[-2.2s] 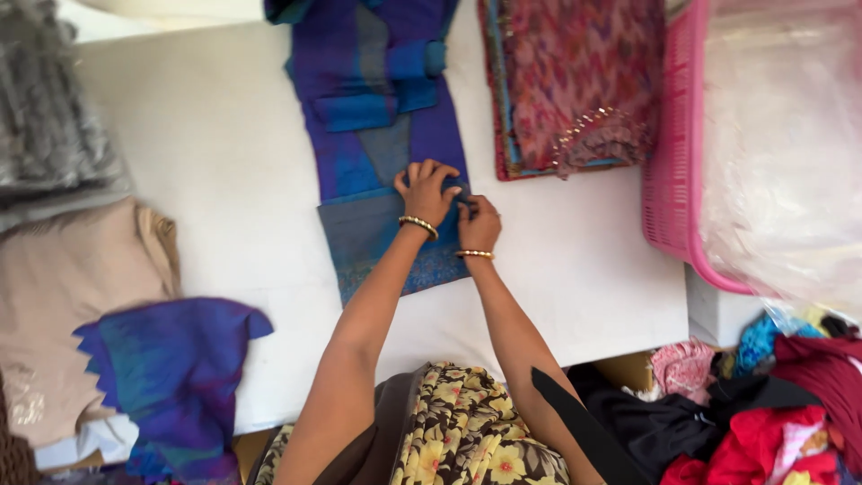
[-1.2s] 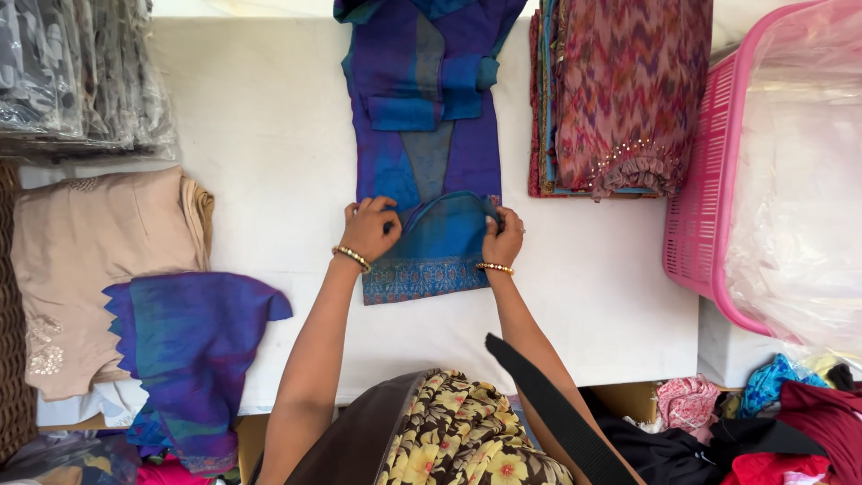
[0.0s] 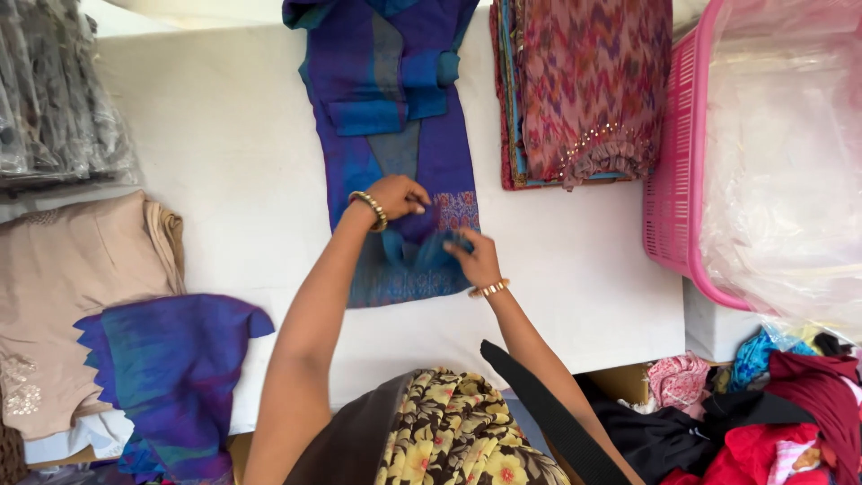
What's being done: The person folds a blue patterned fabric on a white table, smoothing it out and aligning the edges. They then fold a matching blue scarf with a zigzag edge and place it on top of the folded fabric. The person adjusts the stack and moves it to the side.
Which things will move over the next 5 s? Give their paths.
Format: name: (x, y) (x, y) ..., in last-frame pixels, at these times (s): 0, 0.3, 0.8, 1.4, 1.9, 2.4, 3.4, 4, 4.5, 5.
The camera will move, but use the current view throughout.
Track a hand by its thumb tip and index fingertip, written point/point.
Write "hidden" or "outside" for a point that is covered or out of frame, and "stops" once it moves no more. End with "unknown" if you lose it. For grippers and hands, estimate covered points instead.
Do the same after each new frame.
blue and purple embroidered tunic: (397, 148) (397, 146) (397, 147) (401, 148) (401, 143) (401, 146) (406, 141) (407, 152) (407, 152) (404, 173)
left hand: (422, 219)/(429, 211) (417, 195)/(417, 193) (372, 209)/(358, 202) (358, 252)/(327, 226) (395, 231)/(393, 201) (393, 231)/(378, 198) (364, 274)/(343, 256) (340, 235)/(324, 222) (316, 13)/outside (320, 4)/outside
right hand: (444, 250)/(444, 241) (448, 212)/(452, 205) (451, 204)/(457, 201) (467, 223)/(486, 202) (424, 228)/(436, 190) (427, 224)/(441, 186) (477, 252)/(483, 251) (481, 223)/(491, 208) (463, 5)/outside outside

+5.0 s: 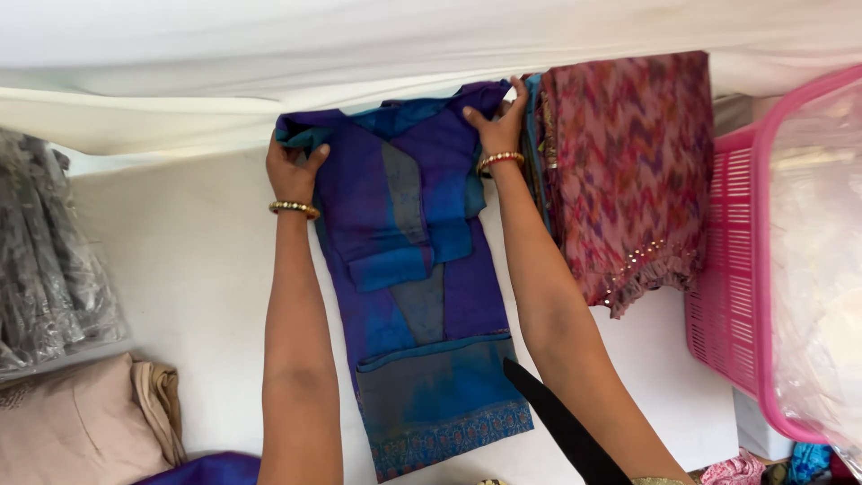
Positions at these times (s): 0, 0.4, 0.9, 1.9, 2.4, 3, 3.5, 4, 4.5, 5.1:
blue and purple embroidered tunic: (415, 276) (415, 283) (427, 318) (434, 314) (433, 328) (431, 343) (448, 368) (447, 342) (440, 348) (438, 345)
left hand: (326, 147)/(299, 121) (326, 149)/(306, 137) (340, 320)/(339, 312) (403, 411)/(392, 386) (386, 429)/(379, 412) (387, 442)/(372, 418) (354, 341)/(348, 329) (361, 270)/(356, 254) (359, 358)/(339, 337) (391, 438)/(370, 413)
right hand: (464, 112)/(513, 76) (462, 120)/(473, 106) (544, 294)/(540, 284) (522, 389)/(520, 383) (529, 406)/(530, 411) (516, 386)/(524, 400) (519, 318)/(531, 299) (495, 239)/(514, 211) (513, 318)/(525, 294) (525, 390)/(530, 381)

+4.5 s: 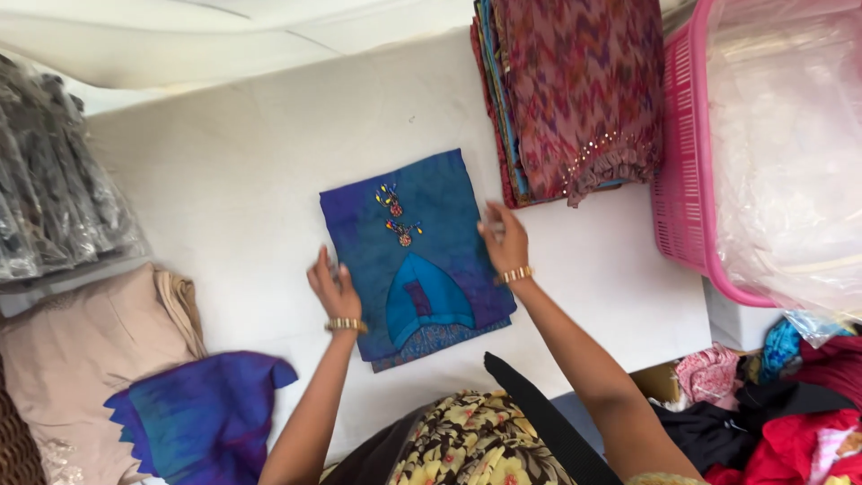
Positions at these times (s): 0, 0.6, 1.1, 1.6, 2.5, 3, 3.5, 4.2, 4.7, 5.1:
blue and purple embroidered tunic: (415, 256) (417, 260) (419, 266) (417, 270) (358, 251) (352, 265) (359, 254) (358, 271) stops
left hand: (342, 264)/(324, 247) (378, 341)/(358, 320) (388, 351)/(354, 328) (376, 318)/(363, 303) (309, 309)/(274, 276) (316, 325)/(292, 312) (304, 327)/(283, 302) (380, 328)/(381, 300) (331, 335)/(335, 322) (123, 429)/(104, 428)
right hand: (480, 226)/(489, 203) (498, 297)/(504, 291) (493, 314)/(512, 296) (494, 289)/(493, 285) (433, 287)/(432, 258) (420, 312)/(433, 291) (448, 295)/(450, 287) (427, 291)/(447, 269) (421, 292)/(434, 268) (276, 375)/(263, 350)

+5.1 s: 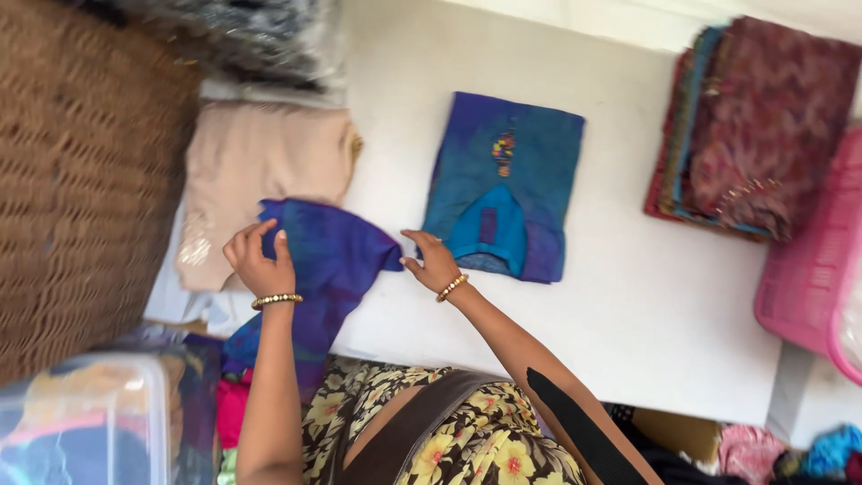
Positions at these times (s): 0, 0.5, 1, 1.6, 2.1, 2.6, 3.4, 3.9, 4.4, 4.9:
blue and purple embroidered tunic: (504, 186) (504, 186) (504, 186) (504, 186) (504, 186) (504, 186) (504, 186) (504, 186) (504, 186) (519, 219)
blue scarf with zigzag edge: (321, 276) (306, 278) (338, 367) (631, 200) (441, 225) (435, 230) (428, 247) (407, 230) (675, 309) (672, 303)
left hand: (283, 233)/(272, 223) (298, 243)/(267, 218) (339, 359)/(370, 322) (433, 195)/(464, 194) (370, 320)/(396, 313) (425, 289)/(428, 271) (420, 303)/(421, 283) (481, 272)/(482, 259) (555, 325)/(575, 320) (450, 241)/(433, 218)
right hand: (402, 259)/(404, 232) (360, 274)/(361, 250) (399, 393)/(384, 382) outside (499, 333)/(488, 321) (473, 231)/(496, 211) (489, 226)/(526, 199) (492, 216)/(489, 209) (738, 351)/(732, 328) (560, 271)/(582, 266)

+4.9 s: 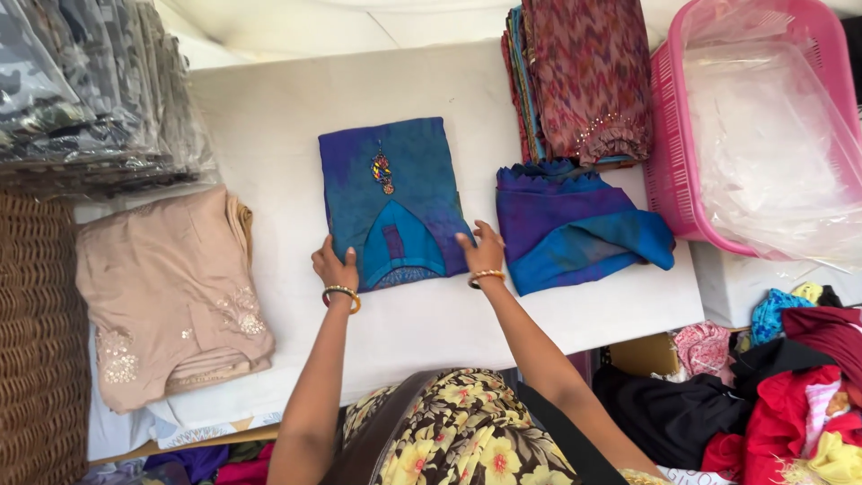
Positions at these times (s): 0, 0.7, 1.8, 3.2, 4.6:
blue and purple embroidered tunic: (392, 203) (386, 198) (271, 107) (255, 114) (255, 114)
blue scarf with zigzag edge: (572, 232) (572, 232) (572, 232) (554, 218) (402, 227)
left hand: (352, 250)/(328, 236) (342, 241)/(317, 233) (232, 149)/(209, 118) (488, 271)/(490, 263) (280, 276)/(255, 255)
right hand: (458, 235)/(475, 223) (453, 233)/(469, 215) (332, 150)/(348, 129) (642, 219)/(653, 237) (604, 196)/(595, 198)

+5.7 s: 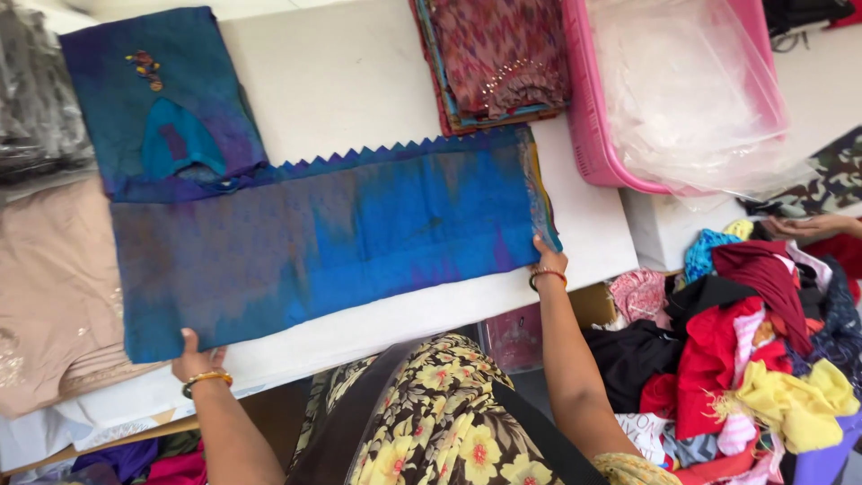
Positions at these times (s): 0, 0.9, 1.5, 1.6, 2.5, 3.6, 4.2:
blue scarf with zigzag edge: (337, 242) (344, 230) (344, 226) (342, 222) (336, 223) (299, 243) (293, 241)
left hand: (190, 327)/(185, 334) (210, 224)/(204, 207) (163, 215)/(155, 212) (183, 199)/(167, 190) (266, 200)/(235, 173) (396, 218)/(381, 202) (364, 227)/(338, 196)
right hand: (535, 236)/(541, 235) (522, 151)/(515, 134) (516, 140)/(520, 126) (508, 135)/(517, 115) (493, 174)/(508, 151) (403, 271)/(397, 241) (423, 272)/(416, 240)

